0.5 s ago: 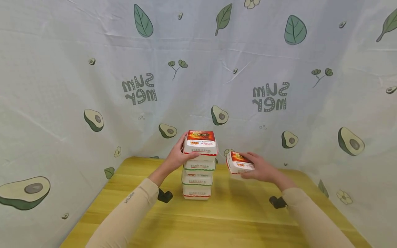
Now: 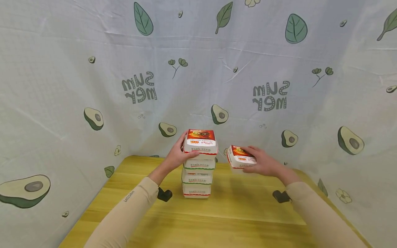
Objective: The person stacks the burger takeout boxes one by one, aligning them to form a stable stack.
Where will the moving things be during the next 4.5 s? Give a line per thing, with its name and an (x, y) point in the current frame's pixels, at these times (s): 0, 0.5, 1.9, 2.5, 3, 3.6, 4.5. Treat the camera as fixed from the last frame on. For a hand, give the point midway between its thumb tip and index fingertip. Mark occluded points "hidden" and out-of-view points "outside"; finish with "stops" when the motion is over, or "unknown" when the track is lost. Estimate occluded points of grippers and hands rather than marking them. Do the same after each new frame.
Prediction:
red and white burger box: (241, 158) (240, 152) (233, 130) (221, 130) (214, 129) (206, 127) (200, 127)
right hand: (249, 160) (248, 152) (240, 131) (228, 130) (221, 129) (212, 127) (205, 126)

